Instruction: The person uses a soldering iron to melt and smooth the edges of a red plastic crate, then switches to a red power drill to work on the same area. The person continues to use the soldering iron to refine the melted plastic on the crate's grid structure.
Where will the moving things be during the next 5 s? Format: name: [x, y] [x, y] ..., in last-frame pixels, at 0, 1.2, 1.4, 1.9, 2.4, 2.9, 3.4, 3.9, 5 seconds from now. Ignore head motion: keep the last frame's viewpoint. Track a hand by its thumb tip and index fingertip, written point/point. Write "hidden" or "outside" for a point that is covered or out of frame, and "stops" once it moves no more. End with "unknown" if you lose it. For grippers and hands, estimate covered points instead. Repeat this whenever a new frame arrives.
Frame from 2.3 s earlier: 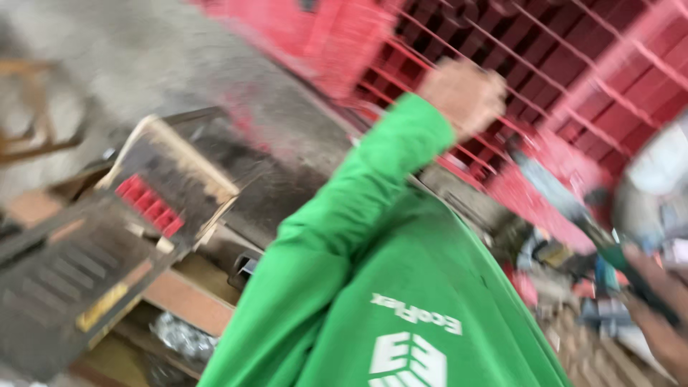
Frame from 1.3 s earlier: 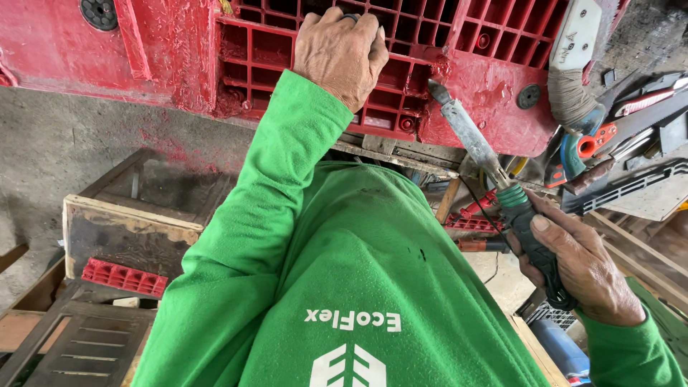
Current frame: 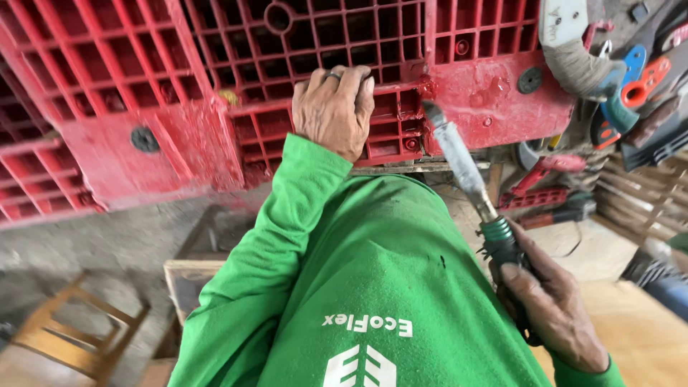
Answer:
soldering iron with green and black handle: [485, 209] [463, 229] [449, 238] [440, 216] [428, 208] [424, 207] [425, 206] [439, 197] [611, 247]
left hand: [371, 79]/[363, 73] [392, 86]/[384, 67] [389, 88]/[387, 60] [393, 81]/[395, 43] [396, 81]/[399, 40] [404, 80]/[408, 38] [402, 79]/[404, 42] [398, 51]/[402, 8] [584, 14]/outside
right hand: [505, 265]/[507, 222] [464, 286]/[473, 242] [440, 295]/[467, 256] [422, 280]/[464, 235] [406, 268]/[445, 226] [397, 267]/[435, 235] [395, 267]/[435, 234] [415, 257]/[457, 221] [556, 285]/[570, 250]

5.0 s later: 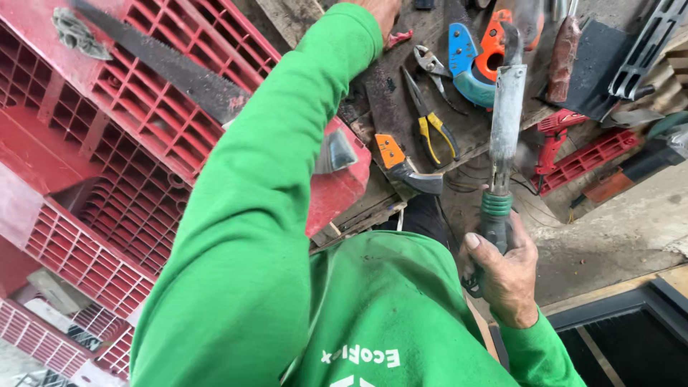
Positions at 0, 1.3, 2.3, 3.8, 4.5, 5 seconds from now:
soldering iron with green and black handle: [500, 172] [342, 211] [350, 240] [347, 240] [341, 224] [356, 223]
thin red plastic strip: [400, 38] [306, 244] [349, 284] [345, 278] [321, 270] [341, 266]
short red plastic offcut: hidden hidden [359, 282] hidden [320, 254] [309, 220]
left hand: [383, 43]/[386, 19] [298, 248]/[300, 232] [334, 287]/[341, 278] [332, 285]/[332, 272] [307, 286]/[310, 268] [267, 214]/[265, 206]
right hand: [469, 240]/[484, 196] [325, 266]/[342, 222] [353, 291]/[350, 255] [349, 284]/[349, 255] [329, 277]/[337, 244] [338, 272]/[350, 241]

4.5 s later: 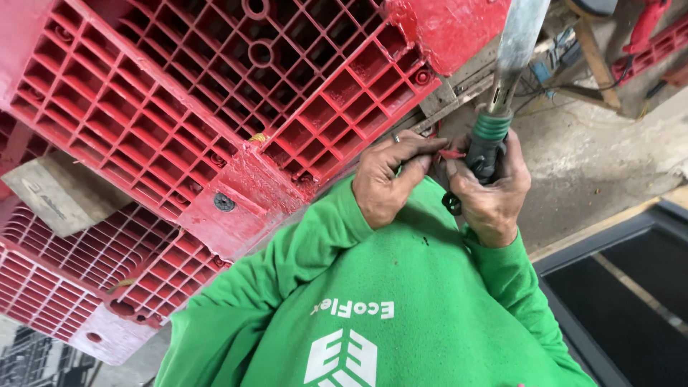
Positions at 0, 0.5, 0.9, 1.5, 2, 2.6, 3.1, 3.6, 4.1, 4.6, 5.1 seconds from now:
soldering iron with green and black handle: [501, 95] [529, 96] [532, 37] [513, 75] [520, 110] [500, 116] [491, 119] [489, 118] [492, 126] [502, 125] [511, 126]
thin red plastic strip: [450, 154] [475, 154] [468, 94] [453, 125] [428, 124] [401, 122] [392, 112] [393, 116] [396, 117] [401, 115] [411, 108]
short red plastic offcut: [432, 138] [427, 86] [422, 46] stops
left hand: [433, 168]/[442, 145] [398, 54]/[400, 39] [426, 34]/outside [444, 122]/[444, 117] [425, 100]/[422, 89] [398, 113]/[389, 113] [393, 114]/[385, 114] [390, 121]/[386, 107] [394, 117]/[385, 107] [397, 120]/[393, 102] [408, 108]/[400, 99]
right hand: [449, 167]/[478, 124] [473, 161]/[498, 124] [467, 108]/[497, 82] [452, 140]/[492, 106] [475, 169]/[513, 126] [474, 179]/[501, 130] [473, 185]/[496, 132] [478, 187]/[497, 130] [479, 191]/[500, 137] [485, 189]/[508, 135] [492, 191]/[517, 139]

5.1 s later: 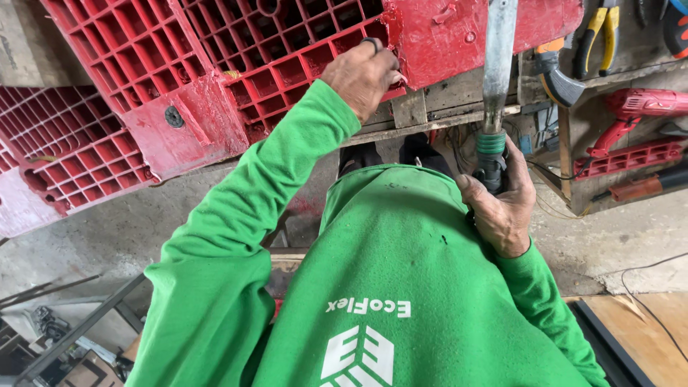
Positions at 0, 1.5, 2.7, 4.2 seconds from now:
soldering iron with green and black handle: [492, 118] [457, 162] [449, 155] [410, 95]
thin red plastic strip: [400, 78] [404, 55] hidden hidden
left hand: [397, 78]/[391, 66] [397, 58]/[382, 61] [397, 67]/[391, 57] [228, 113]/[219, 122]
right hand: [458, 180]/[494, 134] [454, 216]/[469, 180] [459, 209]/[468, 170] [416, 157]/[430, 102]

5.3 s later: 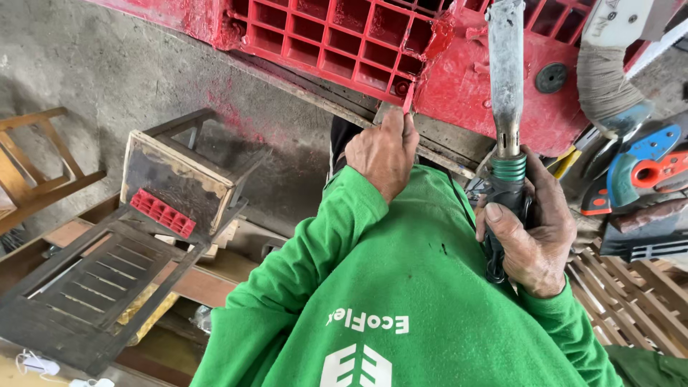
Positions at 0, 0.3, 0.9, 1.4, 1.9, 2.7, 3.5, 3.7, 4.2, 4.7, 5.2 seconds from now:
soldering iron with green and black handle: [509, 138] [511, 129] [520, 127] [509, 128] [505, 115] [517, 126] [505, 205] [498, 206] [487, 205] [475, 211] [460, 215]
thin red plastic strip: [409, 98] [409, 99] [406, 95] [408, 90] [417, 94] [421, 110] [417, 122] [419, 118] [416, 122] [430, 118] [433, 123]
left hand: [413, 121]/[397, 127] [415, 131]/[401, 129] [407, 117]/[406, 127] [403, 103]/[416, 116] [418, 108]/[422, 121] [412, 102]/[425, 108] [419, 115]/[427, 131] [420, 110]/[428, 122] [417, 99]/[413, 111] [414, 124]/[426, 129] [430, 125]/[430, 134]
right hand: [492, 209]/[522, 145] [496, 202]/[525, 137] [501, 202]/[533, 138] [493, 201]/[523, 137] [493, 191]/[521, 125] [499, 204]/[533, 136] [476, 266]/[520, 221] [480, 264]/[518, 227] [476, 259]/[504, 221] [469, 261]/[497, 227] [459, 265]/[481, 232]

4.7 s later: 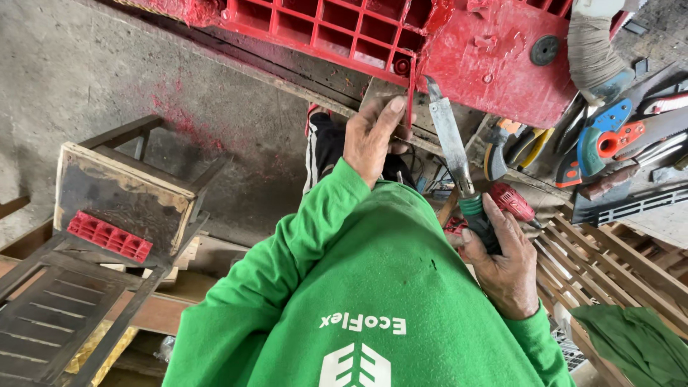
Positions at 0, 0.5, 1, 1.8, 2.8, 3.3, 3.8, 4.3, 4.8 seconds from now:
soldering iron with green and black handle: [464, 183] [451, 188] [446, 193] [452, 197] [448, 202] [452, 194] stops
left hand: [396, 101]/[406, 107] [411, 102]/[411, 112] [411, 105]/[411, 114] [412, 104]/[410, 115] [414, 106]/[415, 111] [412, 110]/[414, 108] [405, 106]/[409, 102] stops
right hand: [464, 234]/[487, 196] [455, 239]/[473, 201] [445, 242]/[465, 204] [456, 245]/[473, 206] [447, 245]/[466, 205] [449, 237]/[477, 196] [448, 226]/[471, 188] [448, 235]/[473, 196] [452, 230]/[474, 190]

